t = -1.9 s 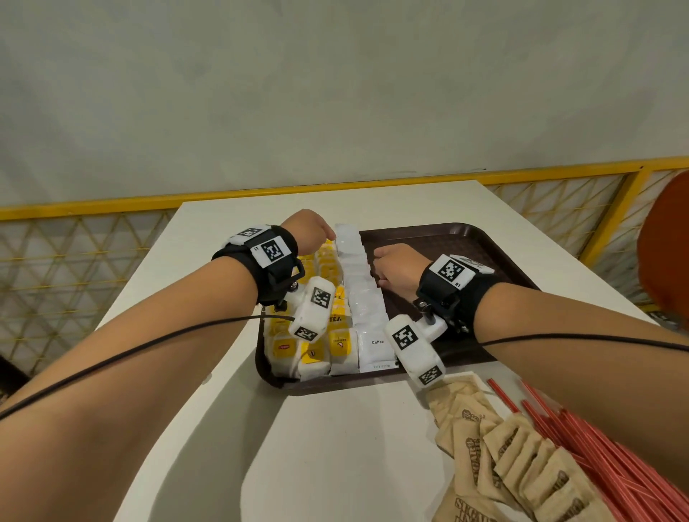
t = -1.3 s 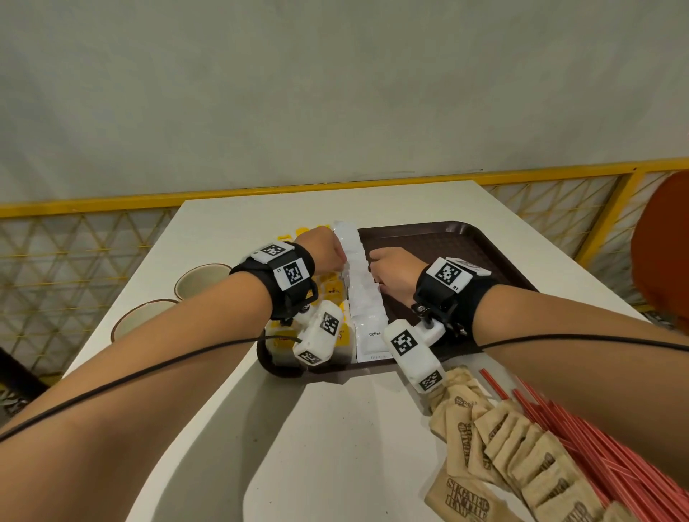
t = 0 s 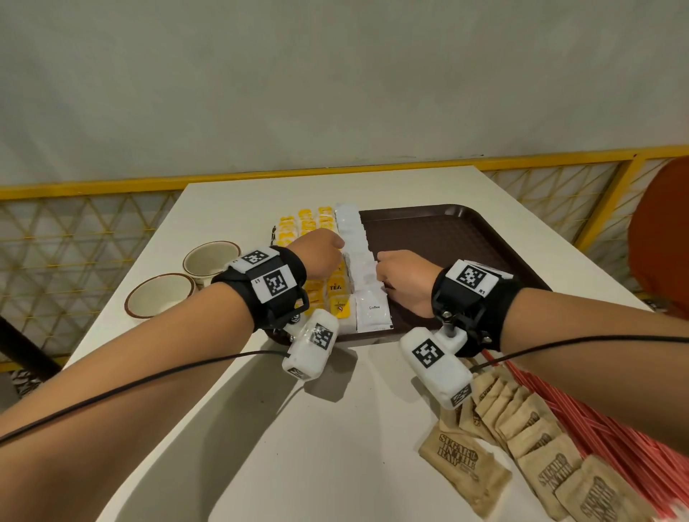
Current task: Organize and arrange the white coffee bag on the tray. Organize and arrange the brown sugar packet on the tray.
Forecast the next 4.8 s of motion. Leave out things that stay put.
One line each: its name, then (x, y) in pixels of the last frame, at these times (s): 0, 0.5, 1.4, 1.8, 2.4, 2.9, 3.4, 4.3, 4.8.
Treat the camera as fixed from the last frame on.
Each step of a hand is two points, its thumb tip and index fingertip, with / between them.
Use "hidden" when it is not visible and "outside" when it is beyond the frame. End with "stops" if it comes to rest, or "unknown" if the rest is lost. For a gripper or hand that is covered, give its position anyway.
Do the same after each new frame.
stack of brown sugar packets: (479, 409) (479, 409) (449, 420) (427, 369) (395, 316) (388, 327) (337, 313) (382, 349) (367, 345)
small bunch of brown sugar packets: (533, 430) (533, 430) (473, 368) (495, 341) (435, 291) (428, 303) (412, 318) (425, 309) (416, 314)
left hand: (332, 250)/(340, 241) (344, 258)/(347, 244) (463, 494)/(477, 441) (427, 402)/(416, 409) (365, 329)/(364, 325) (364, 323)/(391, 337) (348, 334)/(350, 318) (380, 351)/(392, 342) (356, 323)/(385, 322)
right hand: (376, 279)/(373, 277) (375, 274)/(375, 253) (503, 433)/(460, 378) (502, 391)/(488, 370) (414, 331)/(406, 306) (392, 332)/(395, 313) (403, 328)/(404, 312) (394, 337)/(401, 320) (379, 349)/(392, 329)

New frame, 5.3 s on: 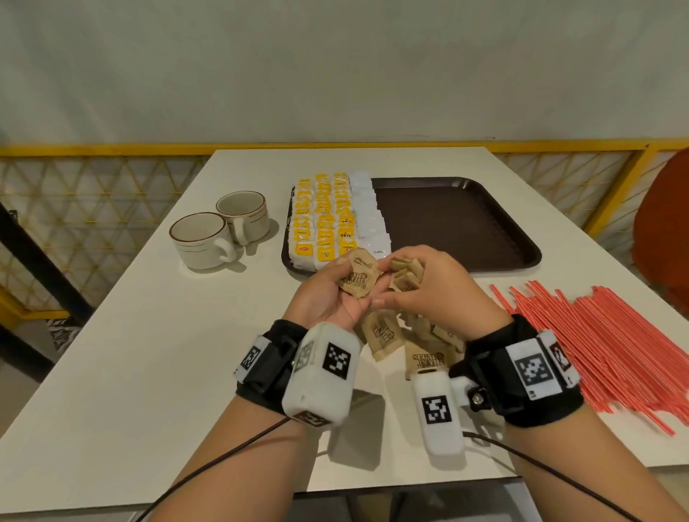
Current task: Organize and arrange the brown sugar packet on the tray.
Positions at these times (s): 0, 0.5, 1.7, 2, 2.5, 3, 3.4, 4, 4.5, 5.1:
stack of brown sugar packets: (358, 273) (339, 264) (383, 294) (381, 290) (379, 301) (371, 287) (369, 276) (389, 275) (359, 262) (388, 295)
small bunch of brown sugar packets: (406, 273) (385, 305) (390, 259) (395, 250) (391, 253) (379, 275) (384, 261) (409, 238) (415, 246) (400, 255)
left hand: (353, 261)/(366, 247) (315, 235)/(346, 239) (359, 241)/(409, 282) (350, 230)/(416, 264) (365, 238)/(406, 272) (350, 228)/(402, 254) (364, 238)/(390, 256) (402, 271)/(405, 268) (374, 253)/(379, 249) (380, 249)/(416, 273)
right hand: (371, 300)/(379, 266) (371, 347)/(370, 312) (382, 277)/(382, 273) (378, 274)/(385, 270) (372, 280)/(365, 267) (369, 320)/(342, 267) (362, 287)/(350, 251) (391, 229)/(379, 244) (375, 266)/(383, 257) (383, 274)/(377, 273)

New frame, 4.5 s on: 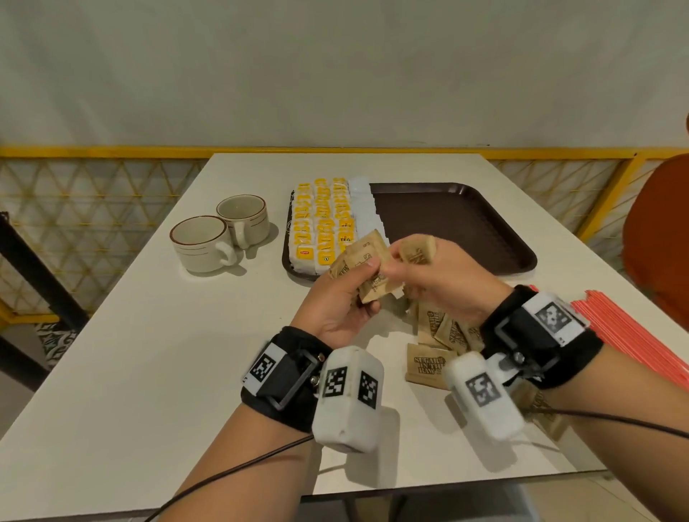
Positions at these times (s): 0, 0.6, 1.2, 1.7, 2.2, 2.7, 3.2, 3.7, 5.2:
stack of brown sugar packets: (361, 266) (391, 299) (363, 282) (352, 275) (345, 270) (368, 283) (370, 288) (335, 267) (351, 266)
small bunch of brown sugar packets: (417, 251) (402, 259) (424, 245) (398, 264) (395, 261) (413, 257) (396, 265) hidden hidden
left hand: (376, 257)/(381, 253) (383, 253)/(418, 277) (385, 280)/(392, 278) (381, 262)/(383, 258) (371, 266)/(373, 259) (377, 249)/(395, 266) (350, 234)/(400, 266) (346, 260)/(343, 241) (366, 240)/(370, 237)
right hand: (378, 270)/(385, 261) (385, 278)/(379, 277) (410, 243)/(400, 239) (395, 275)/(379, 239) (408, 270)/(398, 234) (413, 258)/(404, 242) (402, 258)/(394, 242) (382, 324)/(374, 285) (331, 298)/(331, 262)

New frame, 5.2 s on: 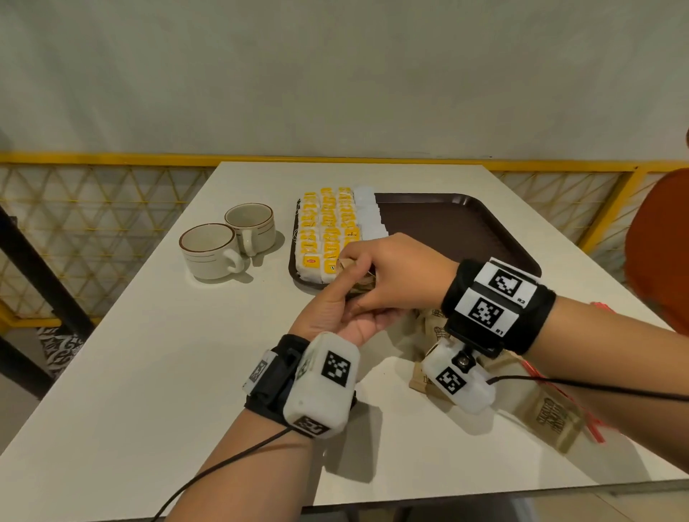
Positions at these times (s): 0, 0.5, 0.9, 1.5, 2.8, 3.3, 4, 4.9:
stack of brown sugar packets: (358, 276) (378, 289) (382, 292) (371, 281) hidden hidden hidden hidden
brown sugar packet: hidden hidden hidden (407, 244) (394, 185) (394, 185) (390, 195) (389, 193)
left hand: (375, 250)/(377, 247) (407, 297)/(412, 279) (420, 305)/(423, 283) (373, 237)/(396, 259) (386, 177)/(383, 179) (381, 183)/(379, 185) (380, 184)/(378, 184) (387, 165)/(388, 168)
right hand: (339, 307)/(338, 271) (391, 286)/(373, 267) (397, 293)/(380, 273) (402, 266)/(390, 254) (400, 190)/(396, 192) (402, 190)/(407, 180) (396, 203)/(401, 189) (397, 201)/(402, 193)

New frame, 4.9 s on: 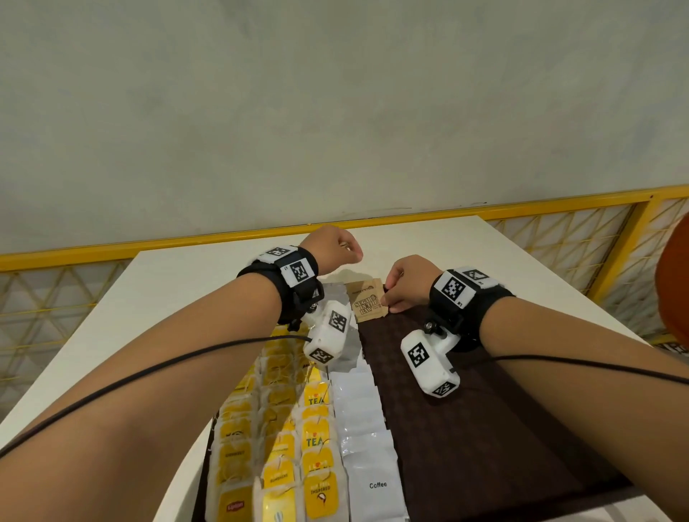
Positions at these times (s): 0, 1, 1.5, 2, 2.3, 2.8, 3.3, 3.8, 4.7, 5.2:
stack of brown sugar packets: hidden (340, 247) (339, 233) (337, 230) (329, 217) hidden hidden hidden hidden hidden
brown sugar packet: hidden (347, 265) (347, 255) (345, 253) (364, 247) (388, 288) (387, 310) (378, 314) (375, 319) (377, 314)
left hand: (361, 252)/(362, 255) (337, 208)/(357, 227) (326, 191)/(358, 215) (331, 193)/(358, 216) (355, 208)/(358, 212) (372, 272)/(372, 278) (367, 290)/(367, 291) (365, 293)/(362, 295) (363, 295)/(359, 293) (353, 255)/(375, 249)
right hand: (381, 301)/(387, 291) (348, 277)/(352, 256) (345, 260)/(347, 240) (342, 260)/(343, 241) (362, 245)/(367, 236) (389, 282)/(383, 271) (380, 302)/(386, 293) (387, 309)/(389, 298) (386, 322)/(385, 294) (383, 294)/(392, 281)

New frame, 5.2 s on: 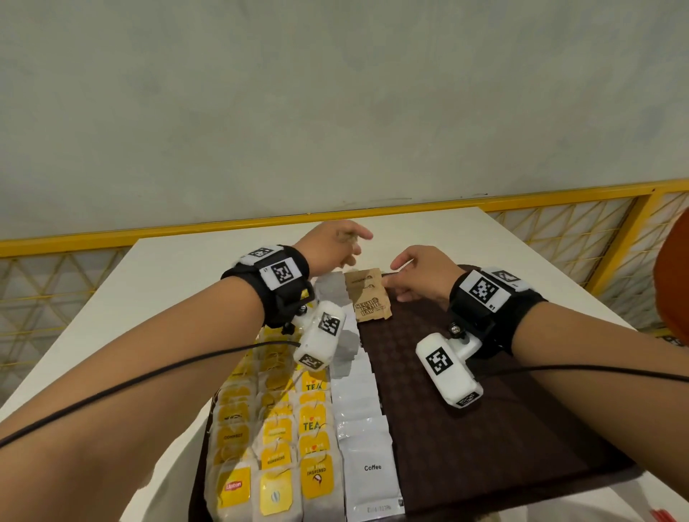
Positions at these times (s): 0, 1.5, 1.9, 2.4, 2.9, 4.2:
left hand: (352, 244)/(374, 238) (364, 294)/(364, 294) (362, 295)/(368, 295) (369, 309)/(360, 304) (367, 297)/(367, 295) (370, 303)/(365, 298)
right hand: (381, 283)/(390, 270) (389, 316)/(392, 306) (397, 316)/(397, 304) (396, 321)/(398, 312) (394, 321)/(396, 307) (395, 319)/(399, 304)

